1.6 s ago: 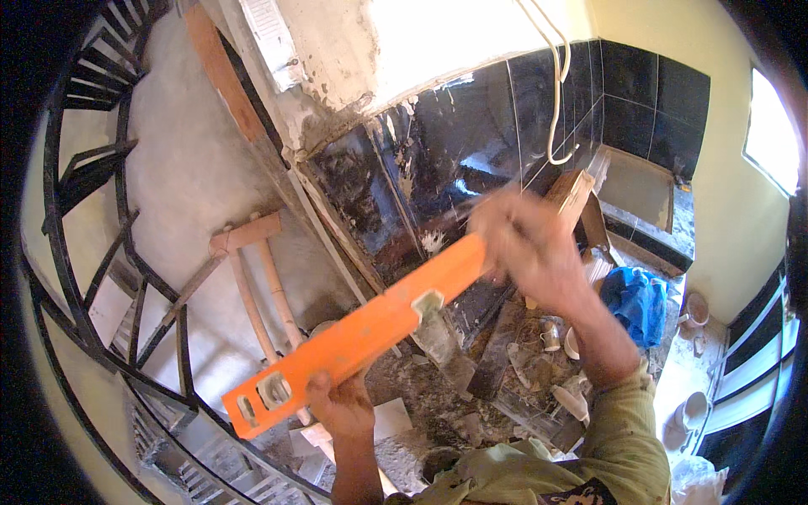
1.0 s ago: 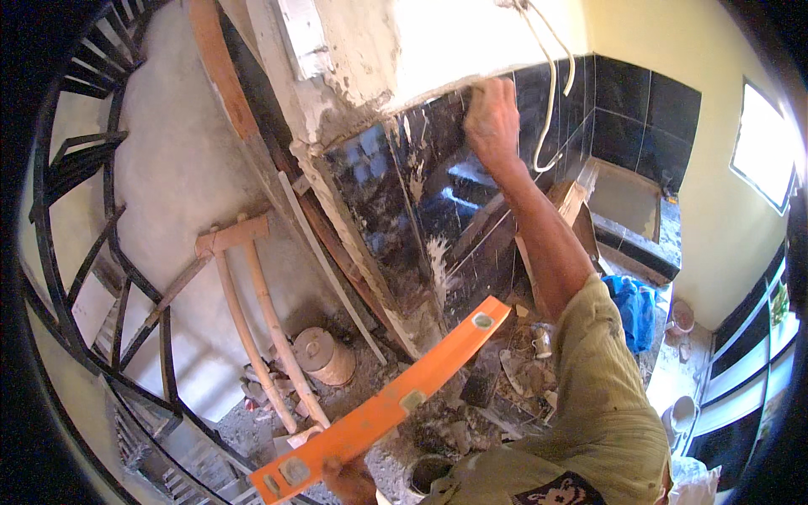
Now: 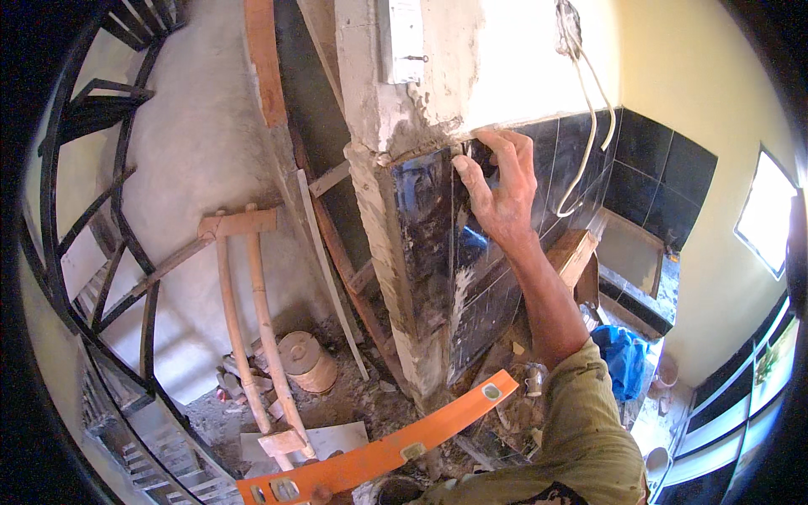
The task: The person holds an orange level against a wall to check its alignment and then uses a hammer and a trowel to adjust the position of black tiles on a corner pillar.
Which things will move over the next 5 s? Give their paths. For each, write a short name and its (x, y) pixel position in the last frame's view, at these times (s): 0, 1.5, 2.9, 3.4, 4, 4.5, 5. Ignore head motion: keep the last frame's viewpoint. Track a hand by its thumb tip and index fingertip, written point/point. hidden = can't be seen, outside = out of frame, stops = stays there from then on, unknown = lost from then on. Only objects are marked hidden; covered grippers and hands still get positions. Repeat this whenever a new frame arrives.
orange spirit level: (398, 447) (403, 450) (359, 475) (376, 472) (376, 463) (414, 399) (450, 188)
left hand: (328, 486)/(318, 462) (338, 490)/(330, 465) (286, 490)/(284, 475) (306, 492)/(303, 467) (300, 484)/(291, 459) (300, 431)/(288, 384) (399, 320)/(309, 264)
right hand: (458, 161)/(485, 133) (485, 137)/(487, 126) (428, 341)/(424, 326) (439, 339)/(420, 320) (458, 402)/(465, 378) (442, 403)/(443, 373) (497, 257)/(519, 226)

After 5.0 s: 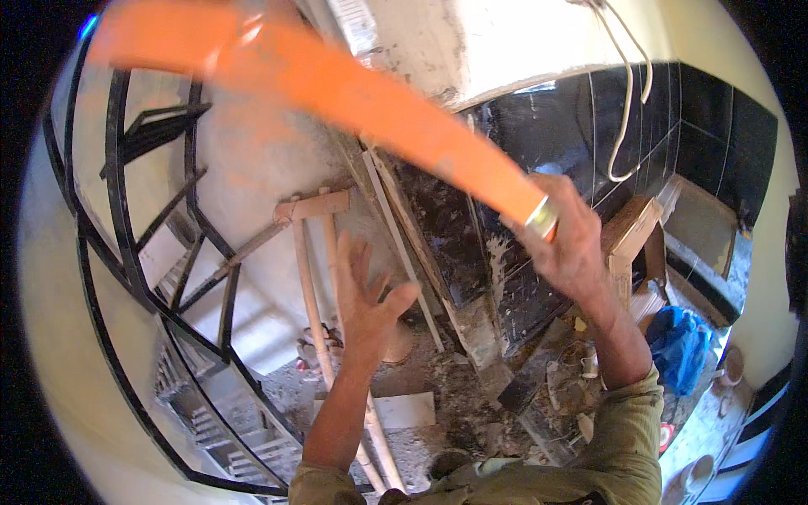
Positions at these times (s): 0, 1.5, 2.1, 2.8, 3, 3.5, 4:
orange spirit level: (454, 158) (552, 66) (582, 40) (544, 78) (553, 98) (482, 167) (435, 190)
left hand: (415, 284)/(347, 237) (481, 213)/(388, 178) (489, 219)/(395, 175) (481, 221)/(392, 179) (476, 214)/(394, 176) (199, 273)/(181, 232) (238, 373)/(206, 288)
right hand: (512, 222)/(530, 190) (536, 122)/(555, 80) (564, 110)/(579, 95) (535, 123)/(547, 86) (525, 119)/(553, 74) (509, 194)/(514, 160) (524, 167)/(506, 133)

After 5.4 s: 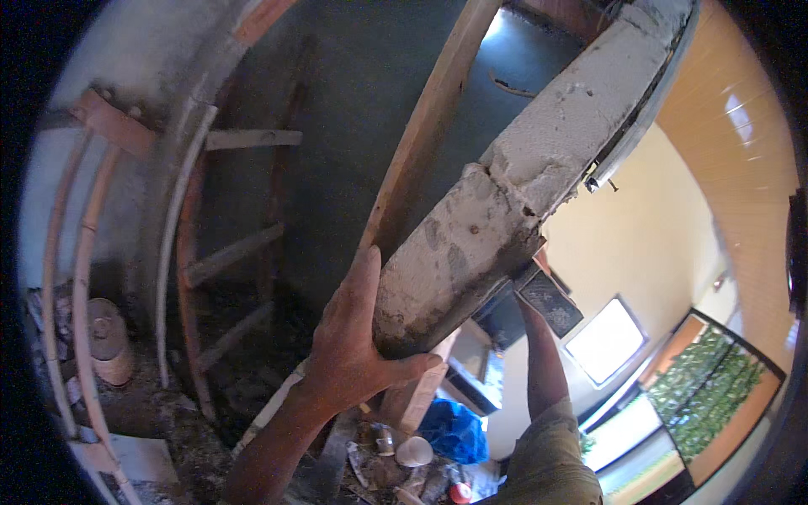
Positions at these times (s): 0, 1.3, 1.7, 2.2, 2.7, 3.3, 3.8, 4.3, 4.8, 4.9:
orange spirit level: hidden hidden hidden hidden (574, 276) (541, 267) (552, 260) (512, 351) (484, 398) (484, 399)
left hand: (434, 360)/(370, 251) (427, 373)/(380, 280) (421, 367)/(379, 282) (419, 367)/(379, 281) (417, 369)/(382, 278) (400, 366)/(357, 287) (397, 387)/(338, 316) (368, 493)/(301, 441) (397, 501)/(364, 448) (385, 500)/(355, 450)

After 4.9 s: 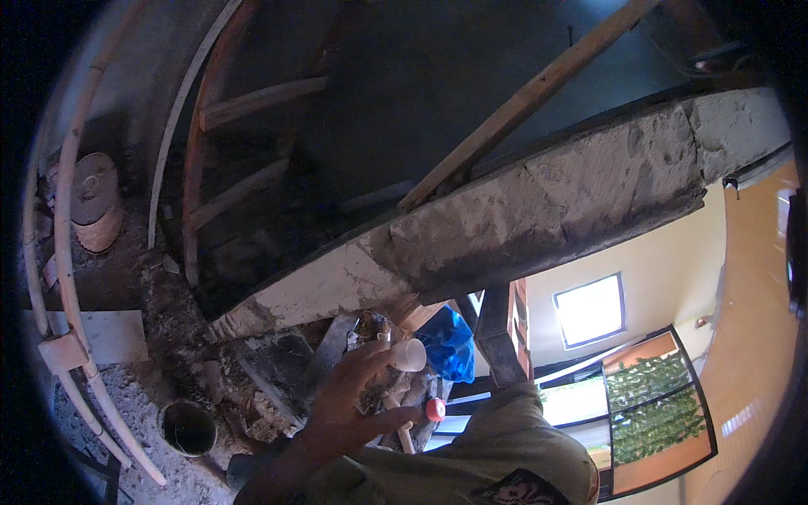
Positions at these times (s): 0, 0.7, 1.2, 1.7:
orange spirit level: (505, 322) (481, 317) (478, 262) (476, 250)
left hand: (416, 423)/(394, 356) (369, 396)/(349, 342) (381, 400)/(360, 340) (371, 371)/(310, 288)
right hand: (504, 236)/(509, 224) (499, 240)/(507, 227) (489, 233)/(509, 219) (487, 241)/(509, 227)

